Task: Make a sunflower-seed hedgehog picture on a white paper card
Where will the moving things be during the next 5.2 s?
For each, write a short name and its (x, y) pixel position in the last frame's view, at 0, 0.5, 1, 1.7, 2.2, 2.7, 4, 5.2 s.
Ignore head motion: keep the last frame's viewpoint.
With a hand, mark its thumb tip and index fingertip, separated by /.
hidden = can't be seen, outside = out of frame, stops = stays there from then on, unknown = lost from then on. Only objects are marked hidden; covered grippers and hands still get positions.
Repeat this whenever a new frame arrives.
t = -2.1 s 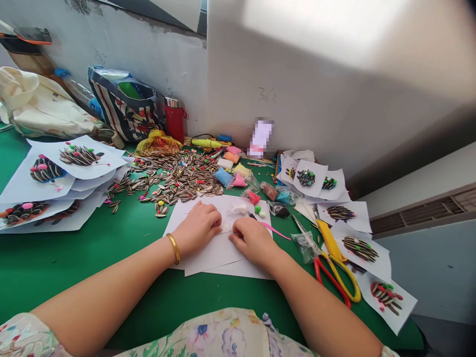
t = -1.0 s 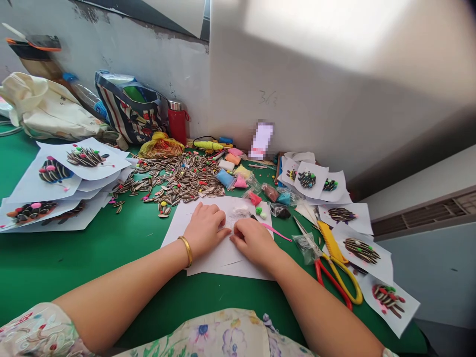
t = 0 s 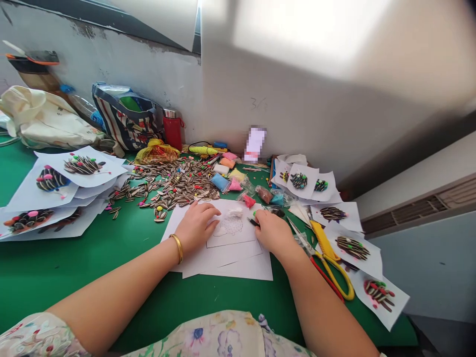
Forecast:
black pen: (254, 222) (282, 254) stops
bag of black clay: (277, 212) (271, 213) (269, 210) (235, 225) (231, 227) (239, 224) stops
bag of white clay: (234, 213) (238, 213) (231, 202) stops
left hand: (216, 220)/(221, 217) (232, 219)/(240, 208) (228, 206)/(233, 199) (232, 226)/(240, 213) (233, 236)/(239, 225) (226, 221)/(230, 218) stops
right hand: (261, 227)/(258, 225) (272, 218)/(267, 211) (274, 216)/(267, 207) (243, 230)/(237, 209) (228, 234)/(227, 213) (232, 230)/(233, 219) (232, 230)/(233, 221) (231, 231)/(230, 222)

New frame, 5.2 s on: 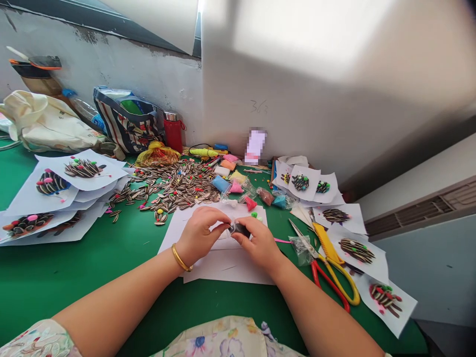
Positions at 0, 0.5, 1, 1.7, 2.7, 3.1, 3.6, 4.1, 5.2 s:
bag of black clay: (240, 229) (244, 226) (272, 211) (275, 218) stops
left hand: (228, 224)/(230, 222) (228, 220)/(228, 213) (226, 216)/(225, 209) (220, 207)/(219, 221) (220, 208)/(216, 215) (218, 205)/(216, 219) (220, 205)/(216, 216) (222, 222)/(217, 223) (224, 227)/(221, 229)
right hand: (232, 234)/(232, 225) (237, 229)/(237, 221) (267, 211)/(271, 202) (246, 227)/(237, 216) (251, 228)/(244, 222) (251, 224)/(243, 218) (241, 225)/(234, 218) (232, 230)/(224, 223) (234, 232)/(225, 223)

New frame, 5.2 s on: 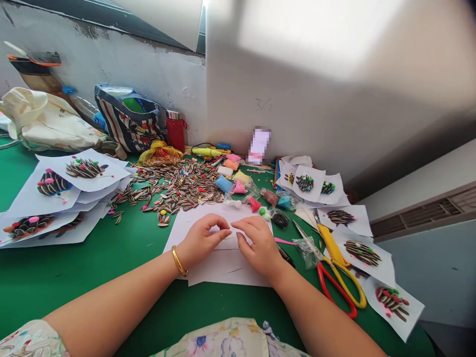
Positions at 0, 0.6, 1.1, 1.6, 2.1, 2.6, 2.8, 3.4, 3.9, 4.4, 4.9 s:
bag of red clay: (254, 204) (254, 204) (254, 204) (254, 204) (254, 204) (254, 204) (254, 204) (254, 204) (254, 202) (238, 224) (233, 227)
left hand: (229, 229)/(226, 231) (230, 230)/(228, 234) (229, 228)/(231, 219) (229, 231)/(236, 218) (218, 227)/(228, 217) (218, 229)/(229, 217) (217, 228)/(229, 217) (217, 228)/(229, 217) (219, 226)/(229, 217) (228, 226)/(228, 225) (231, 228)/(228, 224)
right hand: (240, 234)/(231, 225) (240, 234)/(231, 224) (241, 234)/(232, 220) (233, 233)/(231, 233) (231, 232)/(227, 231) (232, 232)/(225, 231) (239, 233)/(228, 230) (244, 229)/(234, 223) (253, 212)/(250, 205) (241, 229)/(240, 230) (239, 236)/(232, 232)

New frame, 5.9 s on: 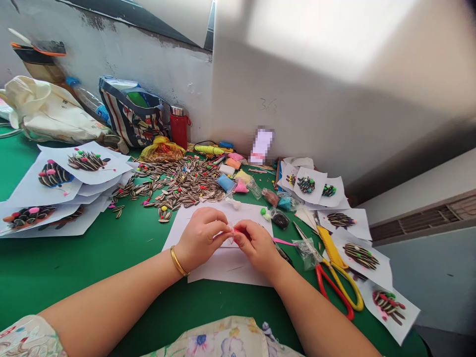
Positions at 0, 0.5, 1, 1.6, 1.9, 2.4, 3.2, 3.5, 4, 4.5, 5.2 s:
bag of red clay: (234, 234) (234, 234) (236, 231) (257, 211) (253, 209) (252, 202) stops
left hand: (233, 232)/(230, 233) (231, 230)/(231, 233) (230, 225)/(228, 224) (221, 213)/(220, 219) (223, 214)/(217, 227) (226, 218)/(218, 225) (225, 218)/(219, 227) (226, 219)/(227, 222) (225, 216)/(218, 226) (226, 218)/(223, 224) (227, 220)/(225, 223)
right hand: (235, 234)/(233, 234) (236, 233)/(235, 235) (239, 230)/(236, 231) (255, 212)/(253, 208) (253, 214)/(252, 201) (245, 225)/(240, 218) (240, 231)/(234, 226) (239, 231)/(234, 226) (240, 231)/(235, 226) (240, 229)/(236, 225) (240, 222)/(237, 223)

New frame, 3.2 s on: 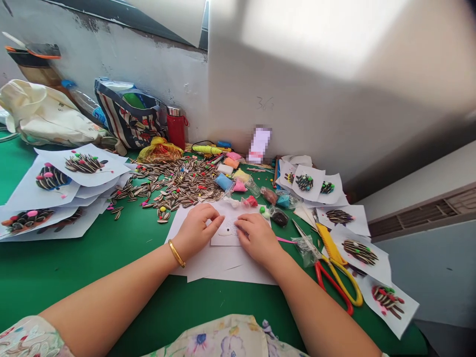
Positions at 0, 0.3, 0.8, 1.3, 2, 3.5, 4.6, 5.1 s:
left hand: (224, 217)/(218, 227) (224, 218)/(226, 221) (223, 215)/(217, 225) (224, 217)/(221, 223) (226, 220)/(224, 222) (217, 229)/(215, 230) (209, 252)/(213, 246) (212, 265)/(214, 261)
right hand: (239, 230)/(233, 225) (238, 230)/(233, 225) (239, 230)/(234, 225) (239, 228)/(235, 224) (239, 221)/(236, 222) (238, 231)/(235, 231) (238, 260)/(233, 252) (239, 267)/(231, 258)

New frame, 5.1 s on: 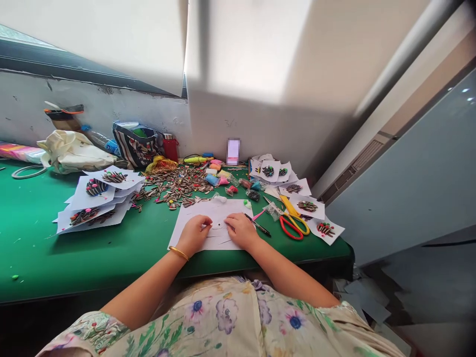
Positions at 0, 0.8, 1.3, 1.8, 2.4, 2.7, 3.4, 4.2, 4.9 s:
left hand: (210, 226)/(212, 225) (211, 230)/(214, 230) (212, 228)/(212, 229) (209, 231)/(214, 229) (205, 235)/(214, 232) (204, 235)/(215, 232) (204, 234)/(214, 228) (213, 238)/(214, 222) (212, 238)/(214, 234)
right hand: (229, 227)/(223, 223) (229, 227)/(222, 225) (229, 227)/(223, 225) (229, 227)/(223, 225) (229, 227)/(223, 224) (229, 228)/(223, 225) (229, 227)/(223, 224) (242, 219)/(235, 212) (261, 209)/(258, 210)

